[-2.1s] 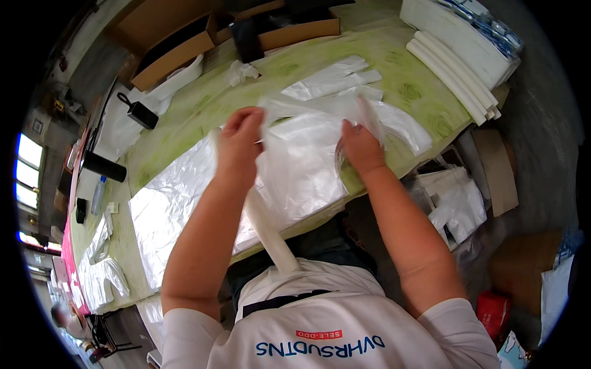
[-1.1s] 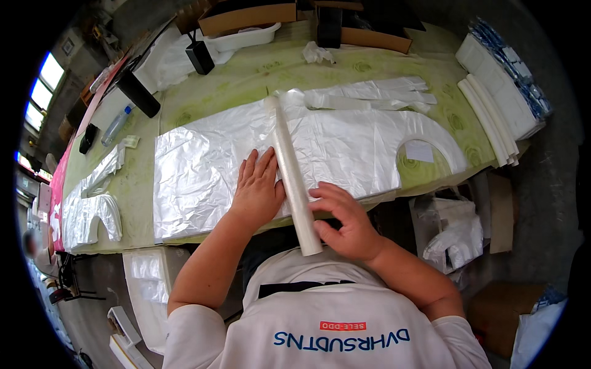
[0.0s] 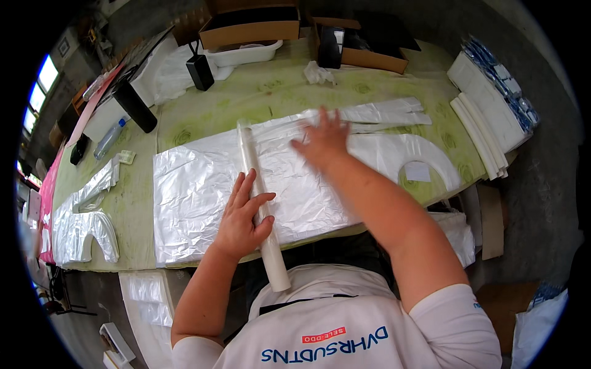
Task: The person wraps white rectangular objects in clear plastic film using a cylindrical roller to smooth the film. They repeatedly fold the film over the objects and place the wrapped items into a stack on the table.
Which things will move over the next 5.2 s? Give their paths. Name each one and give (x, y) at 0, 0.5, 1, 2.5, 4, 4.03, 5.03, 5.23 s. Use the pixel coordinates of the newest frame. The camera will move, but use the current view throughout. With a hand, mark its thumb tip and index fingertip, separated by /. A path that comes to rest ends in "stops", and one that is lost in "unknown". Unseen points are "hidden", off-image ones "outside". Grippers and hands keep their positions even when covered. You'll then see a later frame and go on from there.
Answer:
white cylindrical roller: (260, 205) (259, 208) (263, 208) (159, 226) (262, 232) (261, 232) (322, 225) (312, 219)
thin translucent plastic sheet: (272, 175) (274, 179) (252, 183) (158, 208) (255, 220) (255, 219) (310, 209) (303, 204)
left hand: (268, 220)/(272, 198) (264, 223)/(270, 201) (254, 211)/(247, 192) (168, 248)/(144, 222) (274, 279)/(275, 264) (277, 278)/(280, 264) (268, 163)/(260, 166) (258, 148)/(255, 155)
right hand: (296, 145)/(304, 124) (390, 149)/(398, 124) (269, 211)/(260, 171) (300, 279)/(292, 276) (280, 252)/(278, 259) (281, 250)/(279, 256) (353, 252)/(349, 241) (343, 244)/(340, 230)

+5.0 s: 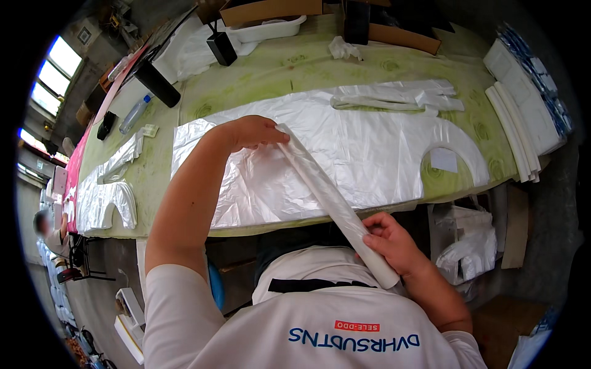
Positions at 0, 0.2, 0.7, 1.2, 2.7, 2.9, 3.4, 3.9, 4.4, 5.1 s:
white cylindrical roller: (336, 205) (328, 198) (370, 240) (405, 258) (345, 122) stops
thin translucent plastic sheet: (323, 187) (317, 181) (313, 172) (307, 178) (296, 164) (302, 177) (311, 223) (311, 193) (312, 187) (307, 228)
left hand: (285, 136)/(277, 140) (275, 121)/(273, 129) (272, 122)/(267, 123) (281, 137)/(272, 107) (295, 197)/(277, 158) (311, 205)/(303, 159) (294, 230)/(321, 206) (294, 201)/(290, 187) (314, 211)/(311, 174) (304, 227)/(312, 224)
right hand: (363, 238)/(361, 225) (354, 228)/(353, 212) (400, 301)/(400, 276) (429, 316)/(430, 290) (315, 181)/(321, 170) (315, 180)/(321, 163) (334, 237)/(329, 217) (324, 204)/(331, 199) (318, 185)/(331, 182) (321, 225)/(320, 204)

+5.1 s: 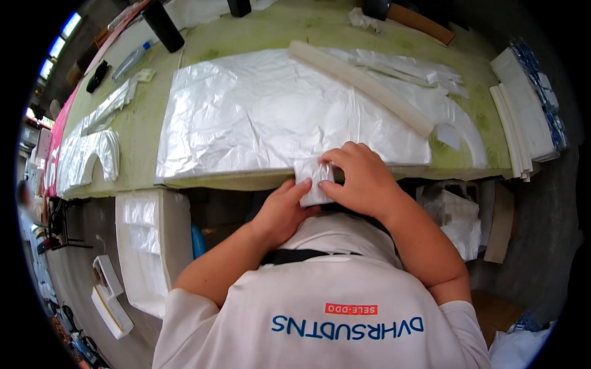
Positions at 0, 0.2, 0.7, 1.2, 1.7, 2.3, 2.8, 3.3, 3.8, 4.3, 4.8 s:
white cylindrical roller: (364, 84) (364, 84) (364, 84) (364, 84) (364, 84) (341, 117) (328, 128) (328, 128) (328, 128) (328, 128) (316, 124)
thin translucent plastic sheet: (314, 180) (317, 198) (295, 197) (135, 243) (138, 230) stops
thin translucent plastic sheet: hidden hidden hidden hidden hidden (324, 111) (362, 111) (374, 110) (350, 80) (312, 105) (307, 107)
left hand: (307, 181)/(314, 180) (312, 184)/(318, 179) (278, 204)/(277, 200) (136, 238)/(137, 235) (135, 218)/(133, 216) (347, 157)/(358, 133) (391, 150)/(391, 137) (384, 121)/(378, 119) (344, 54)/(341, 56) (229, 105)/(232, 76) (300, 146)/(304, 99)
right hand: (328, 178)/(328, 157) (327, 189)/(330, 175) (321, 191)/(321, 182) (318, 196)/(314, 189) (403, 129)/(402, 108) (336, 190)/(354, 157) (374, 197)/(376, 181) (407, 159)/(411, 144) (394, 123)/(402, 96) (414, 133)/(418, 118) (318, 188)/(311, 162)

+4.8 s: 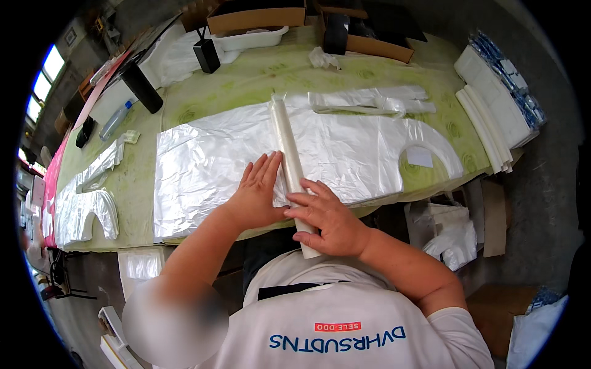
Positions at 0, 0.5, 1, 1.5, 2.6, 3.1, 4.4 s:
white cylindrical roller: (293, 175) (273, 179) (261, 181) (263, 183) (208, 191) (168, 199) (271, 223)
thin translucent plastic sheet: (282, 161) (274, 161) (279, 155) (274, 154) (205, 170) (169, 179) (266, 200)
left hand: (281, 196)/(279, 153) (286, 187)/(284, 164) (265, 203)/(269, 172) (268, 201)/(271, 171) (229, 218)/(226, 192) (179, 203)/(154, 182) (293, 267)/(255, 225)
right hand: (302, 233)/(292, 212) (299, 177)/(293, 155) (373, 95)/(380, 89) (323, 140)/(330, 114) (279, 258)/(269, 254) (293, 256)/(284, 251) (280, 227)/(279, 231)

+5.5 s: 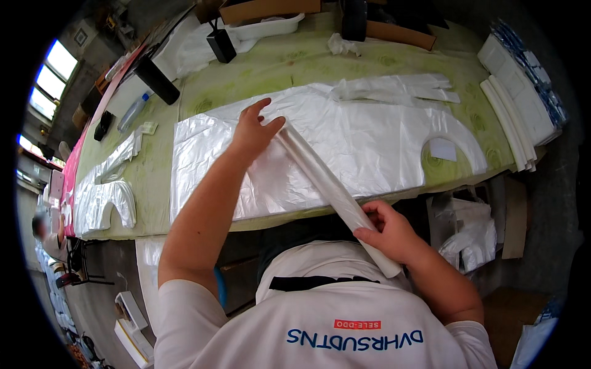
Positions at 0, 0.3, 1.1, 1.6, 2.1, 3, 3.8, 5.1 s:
white cylindrical roller: (338, 197) (342, 199) (399, 269) (373, 188) (358, 106) (357, 116) stops
thin translucent plastic sheet: (325, 180) (327, 183) (312, 175) (314, 177) (317, 184) (305, 157) (319, 199) (315, 172)
left hand: (282, 120)/(272, 110) (287, 131)/(281, 133) (275, 120)/(266, 117) (319, 236)/(334, 190) (317, 215)/(340, 195) (298, 188)/(285, 148) (302, 218)/(325, 188) (318, 233)/(317, 213)
right hand: (353, 234)/(359, 212) (360, 240)/(367, 216) (427, 314)/(428, 293) (422, 239)/(424, 208) (388, 138)/(390, 111) (318, 173)/(324, 172) (346, 211)/(337, 191) (327, 183)/(325, 157)

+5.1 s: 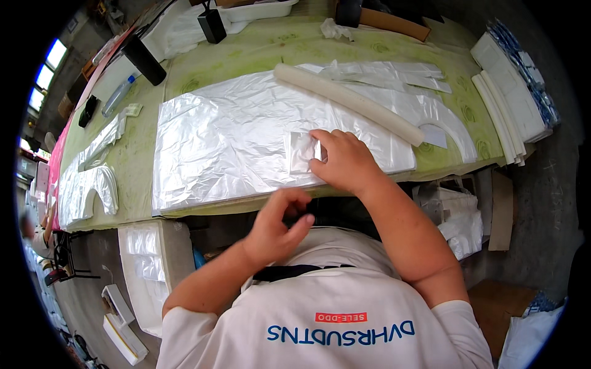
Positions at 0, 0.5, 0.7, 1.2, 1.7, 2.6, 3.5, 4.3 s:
white cylindrical roller: (351, 100) (351, 100) (351, 100) (351, 100) (351, 100) (351, 100) (327, 148) (337, 148)
thin translucent plastic sheet: (305, 153) (299, 220) (301, 222) (309, 214) (131, 264) (149, 266) hidden hidden
left hand: (307, 215)/(307, 194) (294, 217)/(302, 205) (299, 223)/(306, 210) (292, 222)/(286, 219) (124, 261)/(124, 256) (127, 265)/(119, 262) (361, 166)/(369, 149) (383, 150)/(376, 148)
right hand: (317, 164)/(315, 138) (309, 215)/(311, 197) (308, 209)/(310, 198) (317, 200)/(317, 189) (311, 206)/(309, 200) (371, 150)/(366, 131) (352, 209)/(357, 192) (395, 194)/(400, 184)

